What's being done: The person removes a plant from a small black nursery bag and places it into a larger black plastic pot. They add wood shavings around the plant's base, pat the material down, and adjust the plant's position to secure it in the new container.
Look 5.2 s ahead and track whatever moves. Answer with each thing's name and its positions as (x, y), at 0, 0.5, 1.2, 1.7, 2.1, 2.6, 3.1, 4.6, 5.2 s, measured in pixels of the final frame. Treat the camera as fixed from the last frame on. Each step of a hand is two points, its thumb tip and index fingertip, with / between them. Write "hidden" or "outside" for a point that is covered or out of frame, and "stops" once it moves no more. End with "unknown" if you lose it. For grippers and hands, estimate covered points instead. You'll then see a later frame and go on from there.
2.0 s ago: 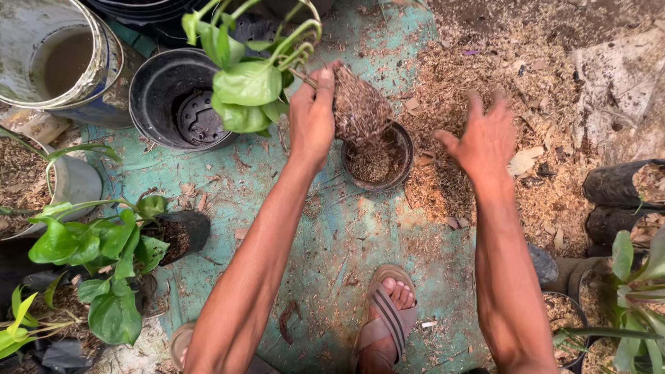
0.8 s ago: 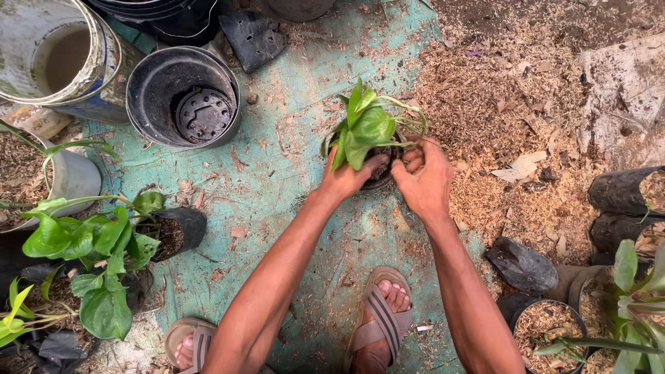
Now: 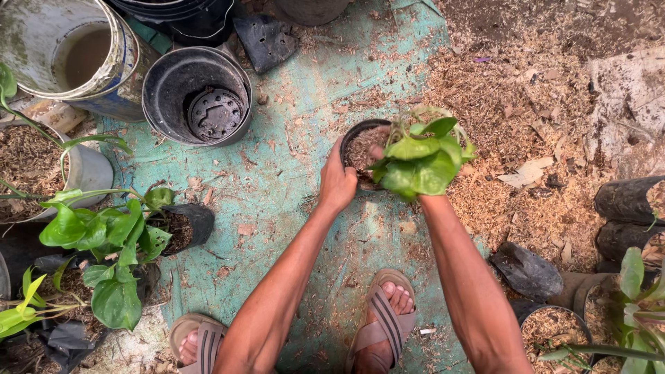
green leafy plant with root ball: (418, 158) (370, 132) (418, 130) (423, 133) (421, 134) (420, 123) (406, 116) (422, 111) (428, 123)
small black plastic pot: (372, 154) (373, 152) (398, 150) (398, 150) (398, 150) (398, 150) (398, 150) (415, 151) (419, 153)
left hand: (346, 167)/(343, 131) (369, 137)/(368, 126) (390, 107)/(394, 67) (379, 129)/(377, 121) (374, 154)/(378, 143) (400, 157)/(399, 107) (404, 127)/(398, 105) (418, 124)/(401, 100) (425, 137)/(414, 121)
right hand: (394, 143)/(395, 137) (379, 138)/(376, 125) (400, 133)/(398, 122) (422, 140)/(420, 125) (418, 150)/(418, 139) (414, 146)/(413, 135) (421, 145)/(420, 125) (379, 198)/(388, 181) (386, 198)/(406, 171)

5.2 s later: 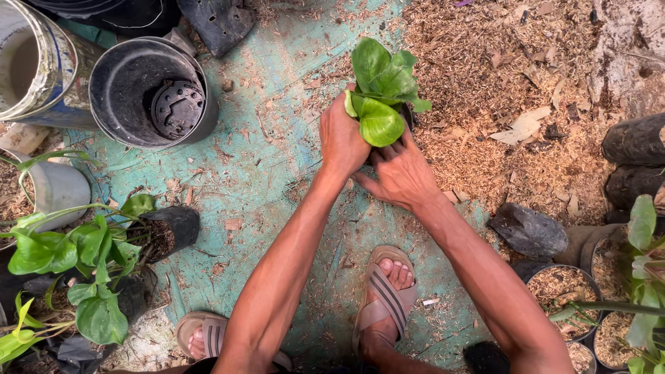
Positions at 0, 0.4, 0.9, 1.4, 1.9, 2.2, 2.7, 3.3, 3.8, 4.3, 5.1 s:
green leafy plant with root ball: (382, 93) (376, 90) (375, 87) (366, 82) (371, 97) (376, 100) (365, 100) (365, 141) (366, 152) (343, 98) (349, 98)
small black plastic pot: (387, 125) (360, 127) stops
left hand: (381, 109)/(368, 93) (381, 107)/(367, 89) (378, 108)/(364, 98) (370, 104)/(357, 88) (373, 118)/(362, 94) (380, 119)/(365, 92) (371, 116)/(354, 95) (372, 145)/(355, 115) (366, 157)/(352, 127) (347, 118)/(331, 100) (351, 113)/(338, 100)
right hand: (354, 178)/(372, 147) (430, 127)/(455, 96) (445, 124)/(463, 103) (419, 114)/(430, 94) (438, 113)/(435, 126) (400, 139)/(399, 123) (410, 138)/(433, 105) (424, 88)/(430, 68) (338, 90)/(346, 84) (424, 45)/(402, 56) (435, 110)/(447, 70)

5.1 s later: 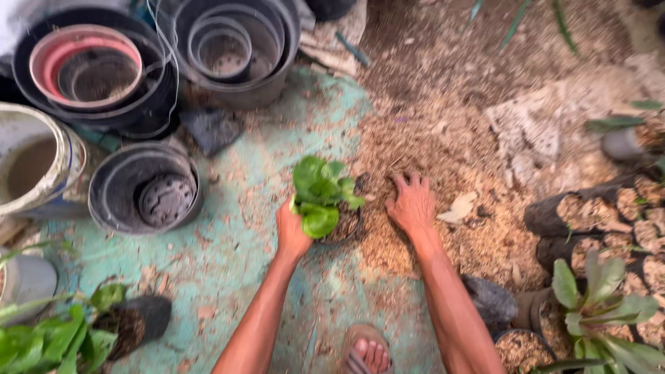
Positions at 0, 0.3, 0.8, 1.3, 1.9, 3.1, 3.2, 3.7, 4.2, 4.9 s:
green leafy plant with root ball: (322, 195) (324, 200) (324, 206) (338, 224) (346, 243) (329, 197) (332, 197) (337, 197) (343, 207) (336, 199)
left hand: (325, 207)/(314, 197) (327, 212)/(316, 201) (330, 216)/(318, 203) (344, 231)/(335, 211) (344, 244)/(338, 222) (336, 212)/(318, 201) (338, 214)/(324, 200) (340, 216)/(327, 205) (344, 223)/(333, 207) (340, 213)/(330, 205)
right hand: (392, 201)/(397, 172) (387, 216)/(393, 178) (422, 185)/(424, 194) (395, 173)/(403, 156) (330, 202)/(326, 189) (376, 207)/(393, 191) (367, 216)/(375, 200) (337, 238)/(344, 202) (344, 228)/(356, 209) (353, 225)/(368, 192)

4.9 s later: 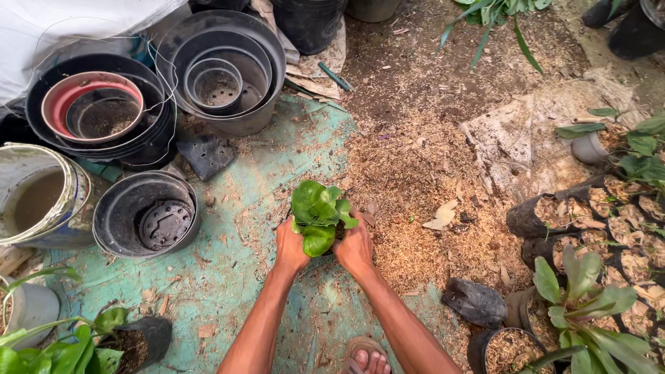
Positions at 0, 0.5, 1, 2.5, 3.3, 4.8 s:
green leafy plant with root ball: (319, 215) (315, 214) (322, 211) (313, 204) (326, 206) (318, 183)
small black plastic pot: (324, 234) (322, 235) (325, 231) (314, 214) (327, 230) (318, 207)
left hand: (323, 227)/(314, 221) (321, 229)/(314, 223) (328, 223)/(315, 217) (317, 231)/(311, 198) (318, 229)/(315, 204) (306, 218)/(289, 196)
right hand: (337, 238)/(350, 207) (336, 235)/(343, 203) (319, 230)/(326, 200) (302, 226)/(313, 193) (333, 224)/(328, 200) (405, 246)/(405, 232)

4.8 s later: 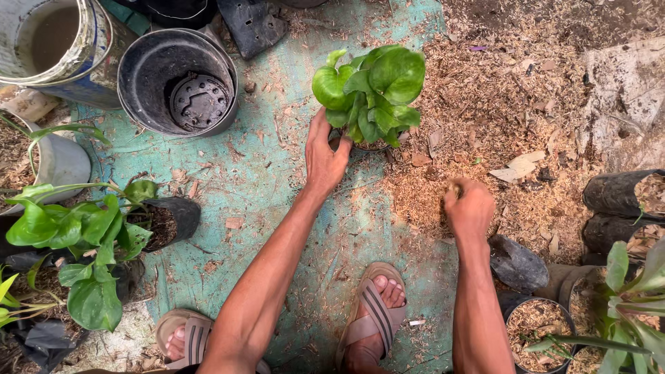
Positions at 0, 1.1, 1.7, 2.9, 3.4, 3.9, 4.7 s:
green leafy plant with root ball: (372, 96) (372, 96) (371, 90) (377, 86) (439, 59) (457, 78) outside
small black plastic pot: (366, 125) (372, 122) (374, 122) (367, 122) (375, 104) (414, 106) outside
left hand: (348, 135)/(333, 102) (367, 144)/(350, 113) (358, 126)/(345, 98) (332, 101)/(329, 81) (324, 104)/(361, 99) (354, 125)/(364, 125) (427, 183)/(429, 155)
right hand: (452, 193)/(457, 177) (395, 133)/(397, 111) (404, 125)/(397, 113) (396, 121)/(389, 112) (407, 127)/(403, 117) (440, 134)/(434, 116) outside

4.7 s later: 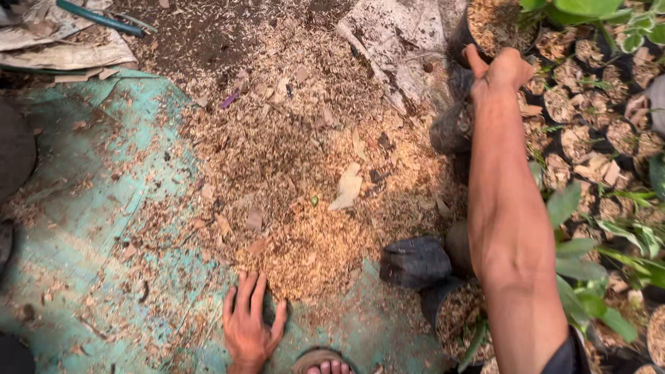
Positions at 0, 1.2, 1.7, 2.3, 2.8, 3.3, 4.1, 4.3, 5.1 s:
empty black nursery bag: (416, 262) (416, 262) (416, 262) (397, 295) (115, 343) hidden hidden hidden hidden
left hand: (283, 302)/(261, 276) (290, 323)/(266, 297) (249, 349)/(212, 319) (248, 361)/(227, 337) outside outside outside outside outside

